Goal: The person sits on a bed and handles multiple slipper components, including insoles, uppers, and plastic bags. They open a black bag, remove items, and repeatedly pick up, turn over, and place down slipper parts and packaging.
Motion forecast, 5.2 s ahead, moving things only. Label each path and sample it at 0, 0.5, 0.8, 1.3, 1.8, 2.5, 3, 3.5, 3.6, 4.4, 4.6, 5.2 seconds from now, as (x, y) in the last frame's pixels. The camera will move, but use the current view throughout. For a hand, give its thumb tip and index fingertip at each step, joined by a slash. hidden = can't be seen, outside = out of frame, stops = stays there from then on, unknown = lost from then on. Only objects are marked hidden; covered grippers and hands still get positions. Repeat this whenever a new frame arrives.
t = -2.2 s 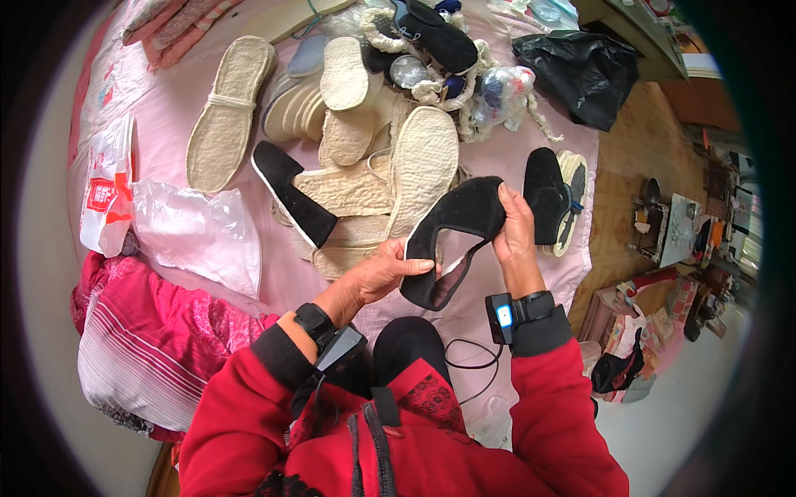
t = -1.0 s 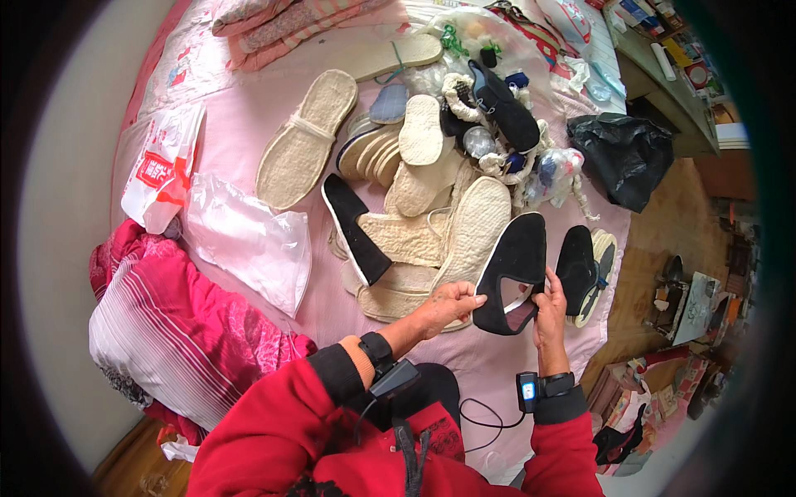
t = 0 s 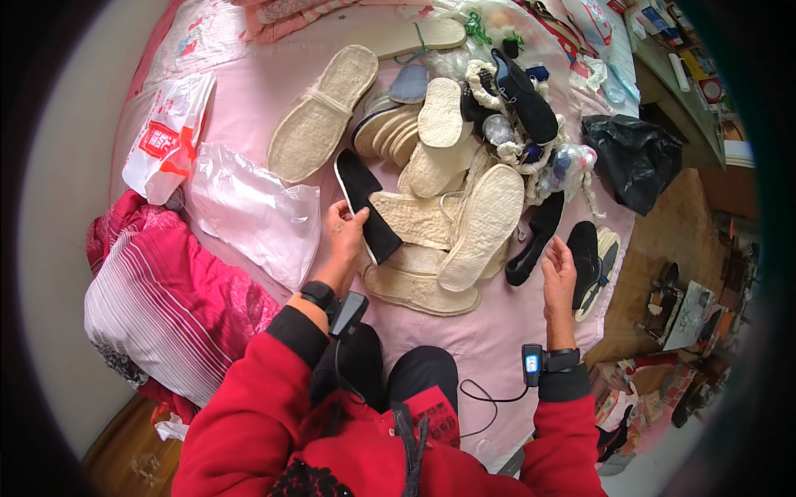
black slipper upper with white edge: (367, 206) (367, 202) (437, 218) (459, 252) (469, 239) (472, 261) (471, 266) (540, 258) (573, 258) (532, 236) (534, 234) (525, 238)
left hand: (364, 207)/(351, 200) (361, 198)/(355, 188) (413, 217)/(414, 195) (450, 244)/(456, 251) (439, 221)/(440, 226) (444, 222)/(457, 228) (434, 224)/(453, 231) (480, 277)/(483, 270) (484, 283)/(486, 276) (427, 254)/(433, 250) (410, 226)/(417, 222) (403, 215)/(405, 213)
right hand: (544, 260)/(555, 238) (483, 242)/(480, 227) (466, 228)/(466, 206) (469, 249)/(471, 214) (483, 258)/(483, 239) (501, 257)/(498, 254) (507, 259)/(504, 252) (565, 261)/(569, 256) (587, 261)/(589, 258) (528, 237)/(535, 242) (531, 235)/(538, 237) (522, 233)/(529, 231)

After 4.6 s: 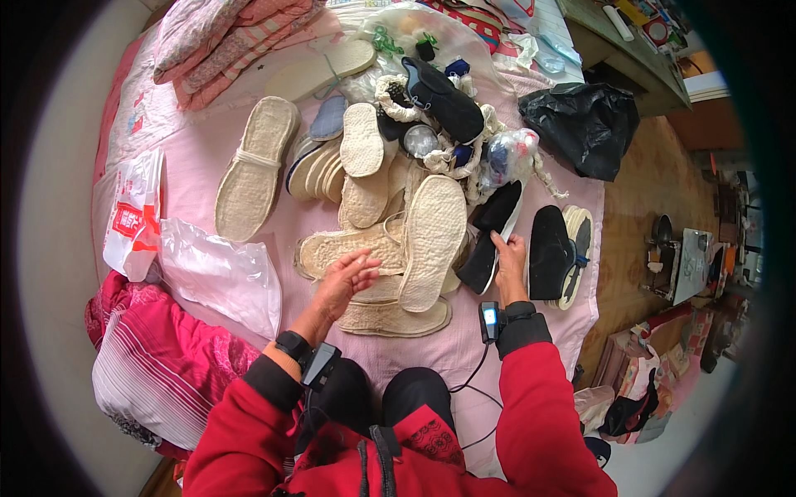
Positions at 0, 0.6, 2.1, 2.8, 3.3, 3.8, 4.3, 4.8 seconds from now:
black slipper upper with white edge: (493, 234) (483, 242) (543, 251) stops
black shoe upper with blue lining: (444, 99) (444, 99) (489, 268) (474, 296) (473, 304) (511, 295) (523, 329) (509, 332)
left hand: (361, 258)/(368, 251) (356, 247)/(359, 243) (424, 258)/(427, 224) (462, 299)/(461, 260) (455, 280)/(451, 277) (401, 224)/(407, 229) (448, 213)/(453, 212) (504, 319)/(504, 306)
right hand: (493, 234)/(502, 233) (483, 235)/(491, 230) (557, 260)/(542, 240) (489, 292)/(490, 278) (498, 283)/(482, 280) (532, 292)/(530, 285) (551, 315)/(553, 323) (539, 293)/(524, 282)

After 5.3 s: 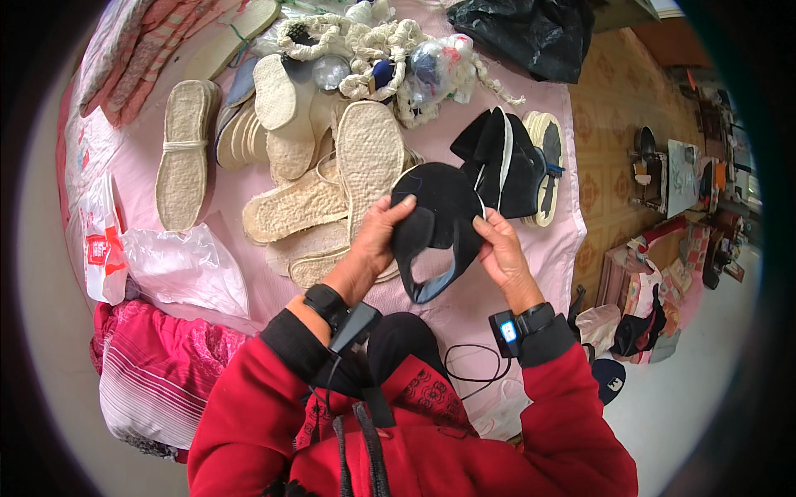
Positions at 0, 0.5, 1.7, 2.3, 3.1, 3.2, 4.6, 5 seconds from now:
black shoe upper with blue lining: (437, 226) (439, 226) (415, 223) (423, 211) (398, 208) (397, 207) (417, 188) (447, 189)
black shoe upper with blue lining: (524, 169) (524, 169) (520, 168) (498, 174) (467, 200) (466, 199) (447, 192) (470, 183)
left hand: (415, 200)/(419, 198) (395, 187)/(418, 192) (383, 190)/(405, 194) (380, 177)/(407, 179) (354, 174)/(379, 171) (355, 176)/(380, 172) (451, 224)/(428, 193) (466, 237)/(456, 211)
right hand: (478, 218)/(470, 208) (481, 207)/(479, 197) (519, 190)/(536, 188) (514, 211)/(531, 196) (475, 234)/(487, 211) (469, 236)/(481, 212) (446, 252)/(461, 218) (457, 254)/(489, 215)

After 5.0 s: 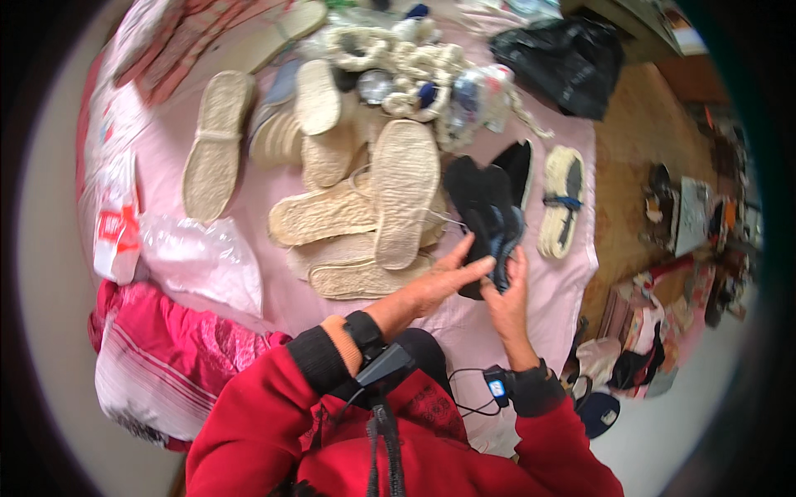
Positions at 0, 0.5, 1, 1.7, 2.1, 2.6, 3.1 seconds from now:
black shoe upper with blue lining: (475, 214) (549, 188) (511, 195) hidden hidden hidden hidden
black shoe upper with blue lining: (500, 211) (572, 174) (520, 179) hidden hidden hidden hidden
spool of black thread: (374, 87) (374, 87) (374, 87) (374, 87) (390, 82) (426, 135) (440, 179)
left hand: (490, 262)/(480, 236) (460, 243)/(462, 221) (312, 185)/(318, 181) (315, 190)/(319, 190) (315, 189)/(318, 188) (339, 173)/(344, 162) (425, 216)/(424, 181)
right hand: (479, 278)/(511, 243) (550, 250)/(583, 223) (517, 215)/(538, 185) (396, 104)/(396, 62) (401, 91)/(423, 64) (468, 139)/(448, 137) (490, 176)/(470, 165)

